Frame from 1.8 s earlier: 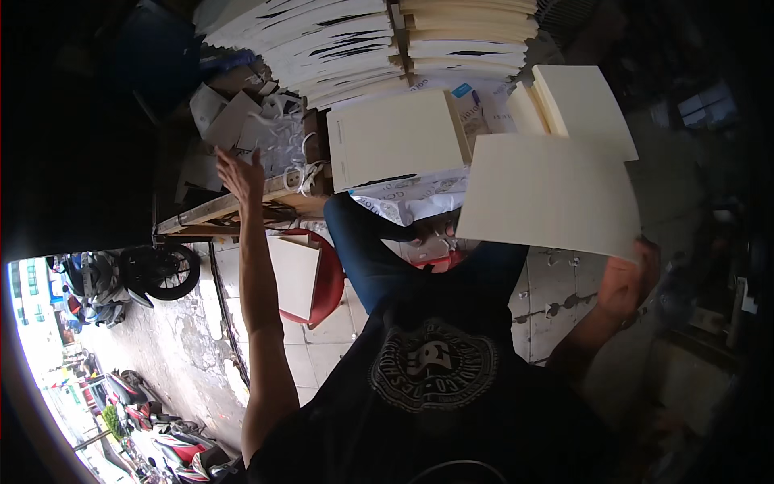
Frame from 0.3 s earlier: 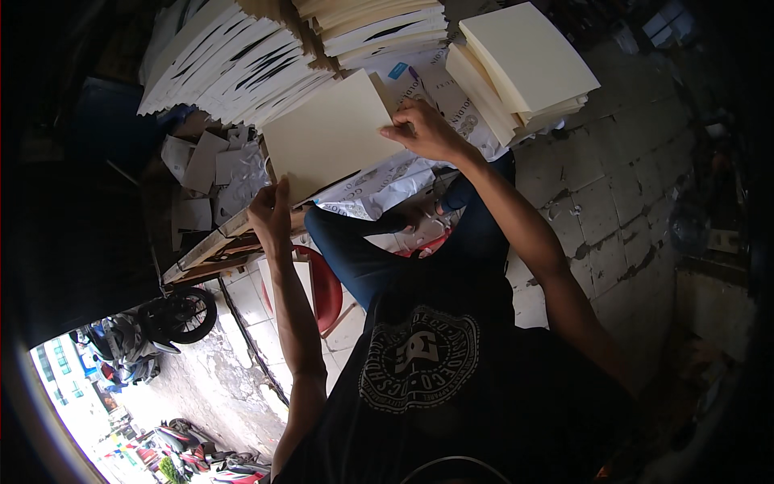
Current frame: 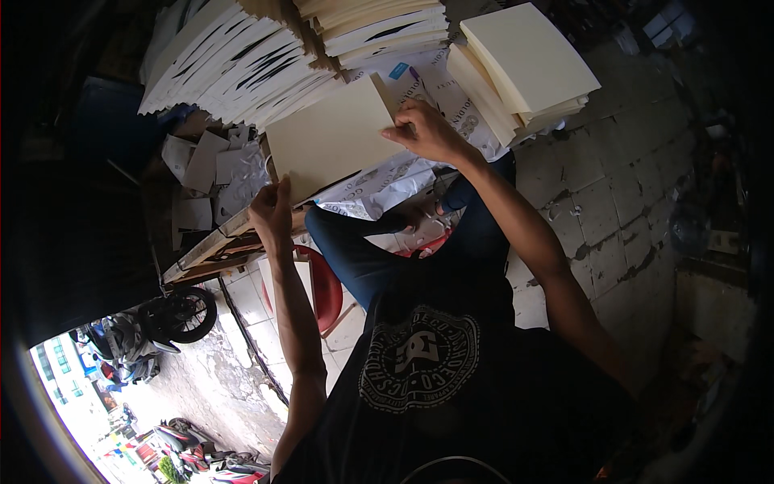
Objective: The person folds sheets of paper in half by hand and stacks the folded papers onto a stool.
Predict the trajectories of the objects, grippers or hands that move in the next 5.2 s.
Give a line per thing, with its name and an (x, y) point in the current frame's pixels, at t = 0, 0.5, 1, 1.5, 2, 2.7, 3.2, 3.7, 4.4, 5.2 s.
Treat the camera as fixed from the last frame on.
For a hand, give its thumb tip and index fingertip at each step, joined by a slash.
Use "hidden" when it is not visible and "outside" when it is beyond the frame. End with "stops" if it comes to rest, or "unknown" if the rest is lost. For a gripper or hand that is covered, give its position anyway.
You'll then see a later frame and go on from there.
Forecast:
cream paper sheet: (333, 138) (329, 139) (326, 141) (325, 141) (329, 141) (329, 135) (208, 243) (265, 288) stops
cream paper sheet: (528, 57) (528, 57) (528, 57) (528, 57) (528, 57) (528, 57) (546, 54) (577, 46) (397, 246) (468, 111)
left hand: (285, 179)/(283, 186) (287, 180)/(285, 186) (297, 199)/(290, 192) (301, 205)/(293, 196) (281, 197)/(293, 206) (344, 176)/(312, 139) (220, 279)/(209, 271) (294, 271)/(270, 263) (411, 222)/(399, 204) (231, 199)/(210, 203)
right hand: (385, 136)/(402, 134) (394, 161)/(389, 135) (395, 160)/(391, 133) (396, 160)/(392, 133) (361, 189)/(352, 140) (504, 121)/(528, 85) (597, 74)/(602, 79) (643, 94)/(639, 87) (416, 218)/(412, 211) (554, 121)/(560, 95)

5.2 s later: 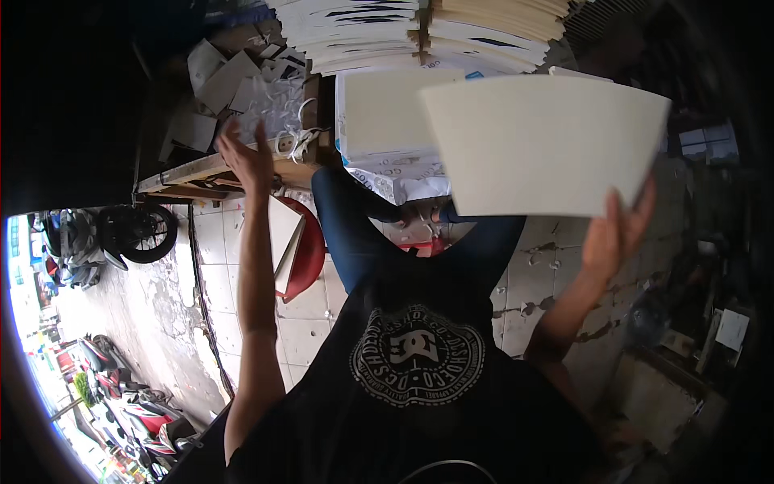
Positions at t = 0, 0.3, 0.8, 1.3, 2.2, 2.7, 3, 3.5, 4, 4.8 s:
cream paper sheet: (544, 148) (464, 98) (422, 103) (416, 103) (416, 103) (417, 104) (416, 105) (416, 105) (415, 110) hidden
cream block of printed pages: (393, 113) (393, 113) hidden hidden hidden hidden hidden hidden hidden (390, 84)
left hand: (262, 122)/(236, 117) (353, 144)/(351, 151) (369, 167)/(358, 160) (366, 164)/(357, 157) (362, 163)/(356, 158) (369, 152)/(369, 167) (367, 153)/(369, 171) (366, 153)/(369, 170) (363, 155)/(366, 173) (330, 125)/(325, 118)
right hand: (614, 193)/(624, 174) (521, 127)/(520, 121) (479, 114)/(481, 111) (471, 113)/(475, 108) (470, 113)/(474, 109) (469, 112)/(474, 110) (466, 116)/(482, 116) (465, 119)/(481, 119) (419, 179)/(453, 127) (485, 105)/(502, 89)

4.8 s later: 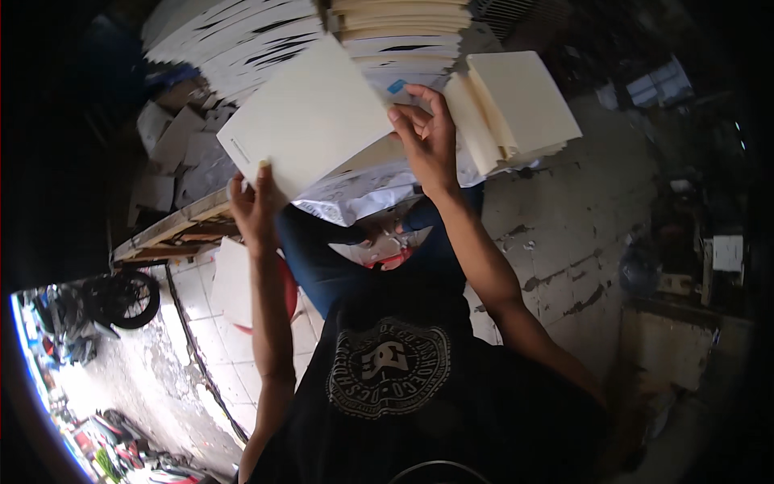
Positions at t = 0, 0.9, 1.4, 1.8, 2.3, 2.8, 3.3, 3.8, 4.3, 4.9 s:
cream paper sheet: (524, 102) (531, 105) (395, 242) (365, 258) (459, 167) (301, 133) (319, 140) (321, 141) (322, 144) (322, 147)
cream block of printed pages: (308, 117) (321, 147) (321, 147) (321, 147) (321, 147) hidden hidden hidden hidden hidden
left hand: (262, 169)/(258, 164) (223, 184)/(204, 159) (436, 220)/(445, 187) (394, 230)/(386, 214) (181, 178)/(157, 182) (262, 155)/(260, 167) (274, 150)/(265, 159) (275, 153)/(266, 162) (277, 154)/(266, 156) (265, 177)/(251, 172)
right hand: (391, 113)/(407, 93) (585, 109)/(589, 121) (473, 192)/(464, 196) (396, 226)/(391, 221) (569, 208)/(560, 188) (376, 127)/(384, 131) (373, 139)/(384, 139) (373, 136)/(386, 138) (378, 141)/(382, 132) (382, 169)/(378, 143)

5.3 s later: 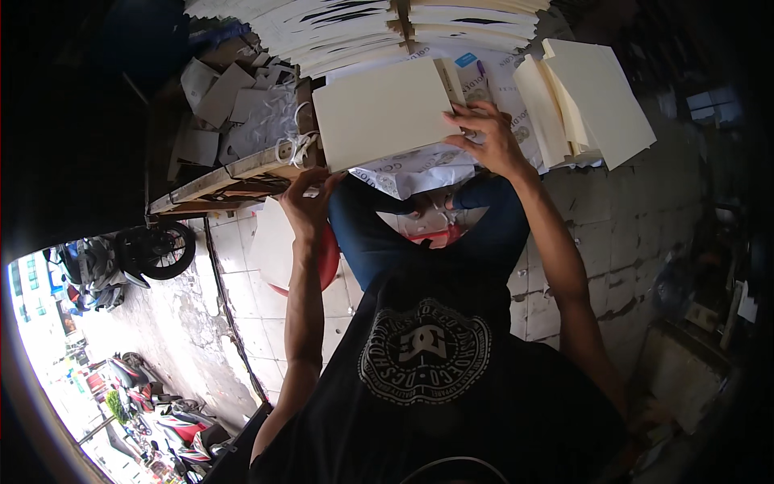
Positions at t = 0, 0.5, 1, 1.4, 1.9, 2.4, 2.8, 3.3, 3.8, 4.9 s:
cream paper sheet: (385, 115) (386, 115) (395, 113) (387, 107) (237, 225) (265, 254) (265, 254) (265, 254) (265, 254) (304, 249)
cream paper sheet: (599, 100) (599, 100) (599, 100) (595, 99) (606, 94) (489, 209) (434, 250) (428, 255) (557, 179) (641, 97)
left hand: (337, 176)/(325, 171) (319, 162)/(327, 172) (339, 163)/(348, 181) (378, 153)/(385, 116) (262, 257)/(248, 243) (422, 231)/(405, 195) (470, 226)/(467, 210) (457, 222)/(446, 207) (239, 142)/(234, 141) (281, 213)/(279, 213)
right hand: (448, 145)/(447, 116) (437, 156)/(440, 111) (447, 179)/(460, 128) (639, 121)/(660, 129) (650, 123)/(650, 122) (566, 183)/(559, 173) (477, 220)/(470, 216) (454, 220)/(451, 210) (635, 219)/(644, 206) (677, 204)/(686, 195)

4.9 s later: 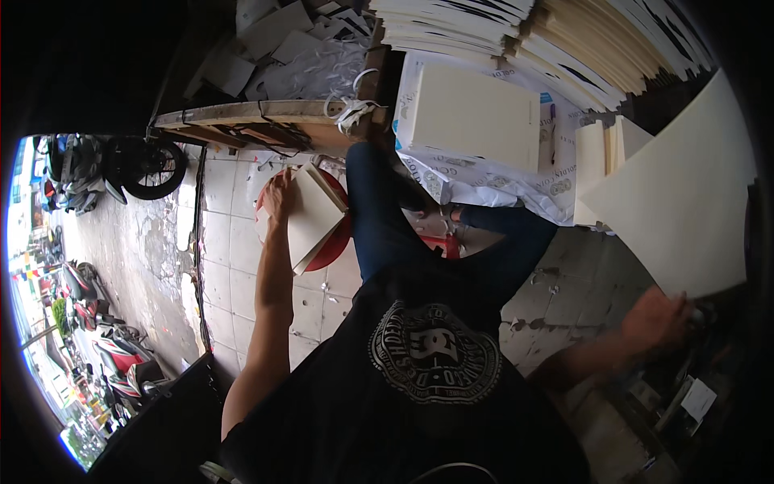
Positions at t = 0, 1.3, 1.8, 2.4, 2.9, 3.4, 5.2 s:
cream paper sheet: (680, 200) (471, 109) (471, 107) (469, 106) (468, 110) (467, 113) hidden
cream paper sheet: (634, 136) (634, 136) (634, 136) (634, 136) (634, 136) (634, 136) (506, 248)
left hand: (290, 174)/(286, 173) (401, 144)/(395, 134) (397, 143)/(394, 138) (401, 134)/(389, 143) (402, 134)/(390, 143) (397, 135)/(389, 144) (535, 239)/(553, 219)
right hand: (674, 288)/(683, 283) (524, 142)/(525, 144) (521, 142)/(523, 143) (521, 143)/(527, 148) (518, 145)/(525, 153) (405, 184)/(435, 133) (560, 246)/(560, 234)

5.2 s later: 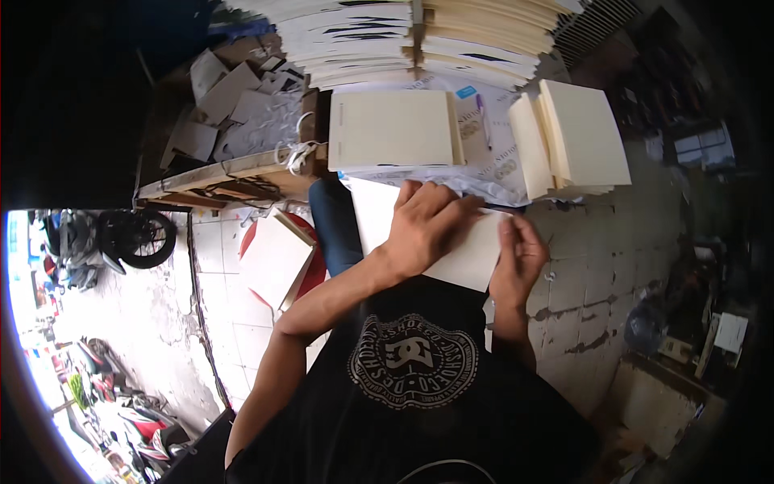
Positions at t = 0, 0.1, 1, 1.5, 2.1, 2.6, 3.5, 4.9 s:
cream paper sheet: (435, 236) (429, 240) (543, 172) (399, 107) (397, 123) (396, 127) (392, 128) (390, 129)
left hand: (471, 223)/(480, 199) (447, 221)/(454, 203) (255, 120)/(231, 114) (334, 136)/(323, 153) (335, 149)/(322, 162) (337, 151)/(324, 161) (337, 157)/(322, 161) (329, 158)/(328, 170)
right hand: (504, 224)/(504, 214) (477, 228)/(477, 215) (632, 259)/(627, 227) (451, 134)/(461, 142) (439, 142)/(450, 144) (439, 146)/(454, 147) (437, 167)/(441, 143) (437, 168)/(442, 142)

